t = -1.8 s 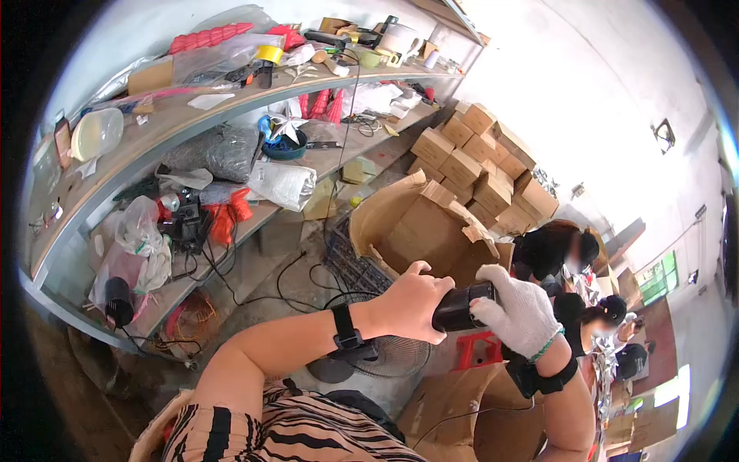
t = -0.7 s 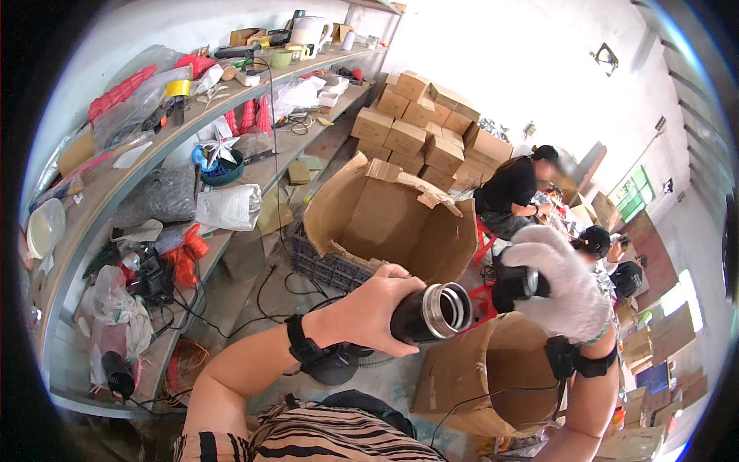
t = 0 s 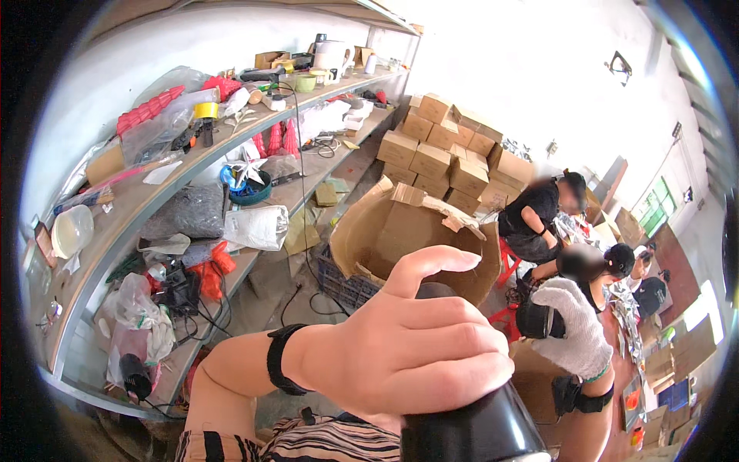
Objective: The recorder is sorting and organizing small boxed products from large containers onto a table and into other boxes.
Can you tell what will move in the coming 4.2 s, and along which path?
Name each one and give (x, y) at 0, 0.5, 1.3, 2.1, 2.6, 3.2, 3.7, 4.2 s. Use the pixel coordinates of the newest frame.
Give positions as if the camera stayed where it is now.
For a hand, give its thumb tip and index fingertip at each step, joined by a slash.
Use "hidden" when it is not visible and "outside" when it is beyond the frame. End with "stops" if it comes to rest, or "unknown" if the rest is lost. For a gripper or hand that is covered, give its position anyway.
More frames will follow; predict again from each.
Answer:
black thermos bottle: (464, 398) (461, 365) (470, 350) (436, 333) (340, 288) (277, 323) (250, 301) (222, 303)
black thermos lid: (538, 321) (543, 337) hidden (544, 344) (325, 234) (220, 283) (160, 282) (113, 314)
left hand: (478, 372)/(486, 370) (502, 374)/(504, 391) (549, 382)/(557, 425) (467, 347)/(473, 374) (315, 347)/(314, 260) (246, 365)/(274, 310) (236, 337)/(218, 279) (204, 348)/(193, 287)
right hand: (543, 343)/(543, 302) (532, 341)/(533, 300) (528, 343)/(524, 298) (519, 347)/(523, 291) (413, 292)/(387, 195) (256, 300)/(196, 261) (208, 297)/(178, 249) (185, 312)/(141, 264)

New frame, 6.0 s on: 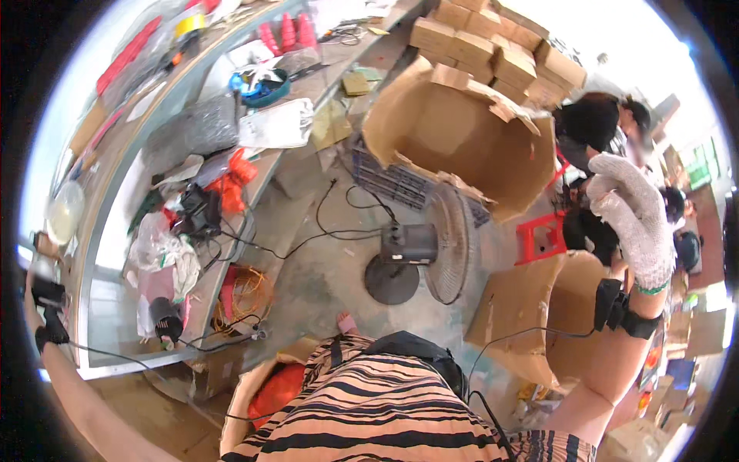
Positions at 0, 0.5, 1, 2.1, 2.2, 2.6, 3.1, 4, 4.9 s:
black pedestal fan: (439, 245) (439, 245) (439, 245) (439, 245) (439, 245) (439, 245) (439, 245) (439, 245) (434, 271)
right hand: (605, 203)/(596, 167) (618, 360)/(618, 352) (568, 437)/(567, 433) (585, 391)/(582, 390) (588, 389)/(584, 390) (631, 453)/(625, 454) unknown

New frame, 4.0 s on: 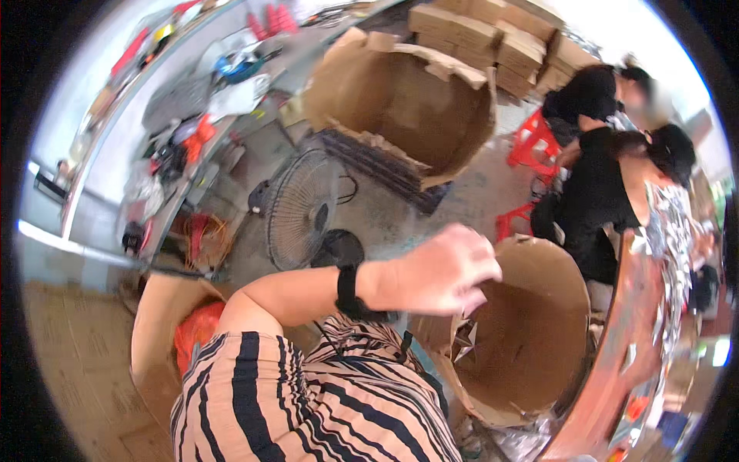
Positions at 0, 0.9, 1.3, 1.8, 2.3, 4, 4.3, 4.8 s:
left hand: (472, 293)/(484, 273) (305, 195)/(276, 176) (302, 174)/(277, 180) (296, 181)/(270, 182) (293, 184)/(261, 180) (271, 217)/(249, 183) (270, 215)/(252, 184) (264, 205)/(249, 181)
right hand: outside (602, 390)/(597, 387) (599, 391)/(592, 393) (595, 395)/(589, 393) (592, 400)/(587, 397) (583, 396)/(582, 386) stops

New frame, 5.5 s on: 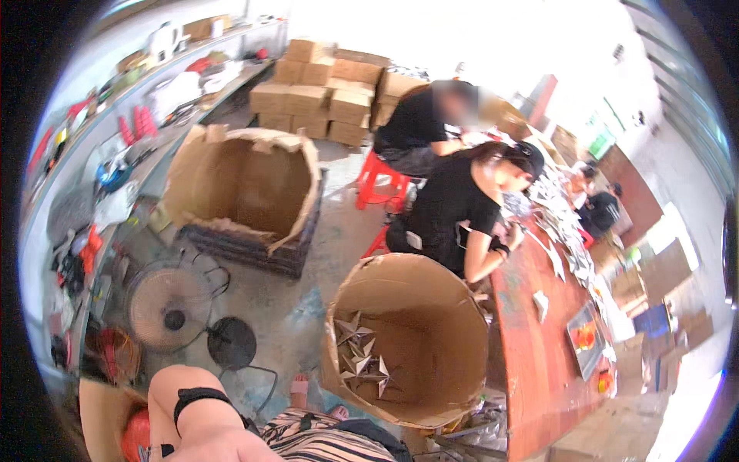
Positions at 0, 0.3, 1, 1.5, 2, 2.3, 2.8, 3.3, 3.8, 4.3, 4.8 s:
right hand: outside/(526, 451) outside unknown

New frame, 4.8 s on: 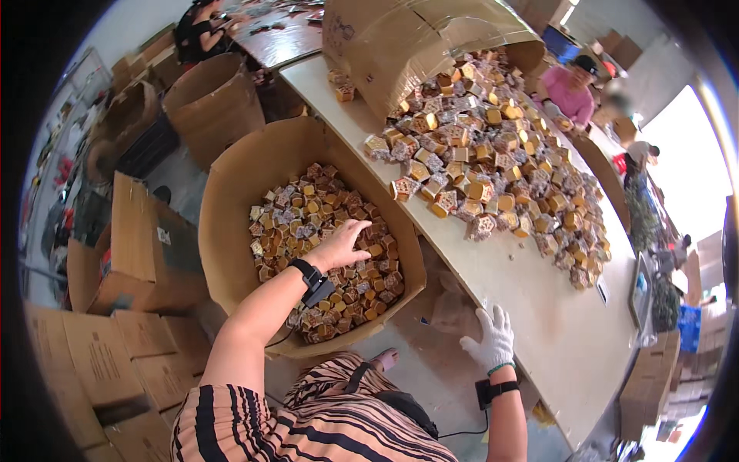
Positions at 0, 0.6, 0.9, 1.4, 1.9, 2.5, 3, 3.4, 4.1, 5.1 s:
gold house ornament with red dots: hidden hidden hidden hidden hidden hidden hidden hidden (349, 284) (382, 207)
gold house ornament with red trim: (404, 188) (404, 188) (404, 188) (434, 161) (489, 204) (495, 222) stops
pale gold house ornament: hidden (376, 146) (391, 138) (421, 144) (475, 178) (472, 216) stops
left hand: (366, 256)/(368, 224) (373, 168)/(358, 146) (393, 146)/(377, 131) (424, 155)/(411, 135) (470, 195)/(464, 174) (425, 183)/(404, 174) (321, 261)/(319, 272) (355, 288)/(349, 281) (353, 287)/(350, 278) (374, 214)/(375, 199)
right hand: (465, 342)/(481, 312) (395, 213)/(385, 189) (404, 198)/(396, 183) (453, 212)/(451, 196) (505, 246)/(505, 230) (516, 295)/(516, 286) (486, 292)/(480, 277) (481, 278)/(484, 265) (480, 279)/(484, 266) (474, 258)/(471, 252)

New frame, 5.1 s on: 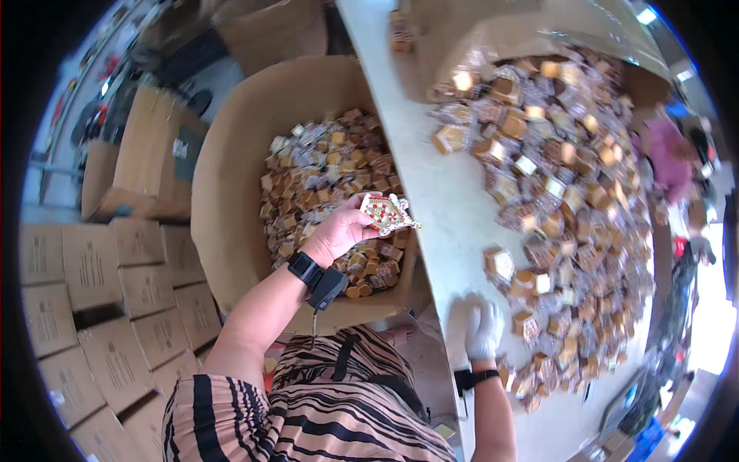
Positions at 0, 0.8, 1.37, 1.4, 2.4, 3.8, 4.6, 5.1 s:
gold house ornament with red dots: (386, 214) (520, 375) (436, 238) (423, 229) hidden hidden hidden hidden
gold house ornament: hidden hidden (503, 376) (503, 376) (520, 356) hidden hidden hidden
gold house ornament: hidden hidden (526, 387) (526, 387) (523, 381) (501, 391) (509, 361) (522, 344)
left hand: (370, 220)/(382, 198) (537, 355)/(525, 352) (440, 226)/(454, 234) (428, 216)/(438, 225) (510, 363)/(520, 345) (495, 361)/(520, 351) (518, 347)/(506, 345) (526, 333)/(514, 320)
right hand: (476, 312)/(477, 302) (536, 374)/(525, 378) (555, 386)/(549, 387) (547, 384)/(542, 382) (517, 351)/(512, 353) (507, 382)/(507, 374) (516, 362)/(501, 362) (523, 374)/(528, 374)

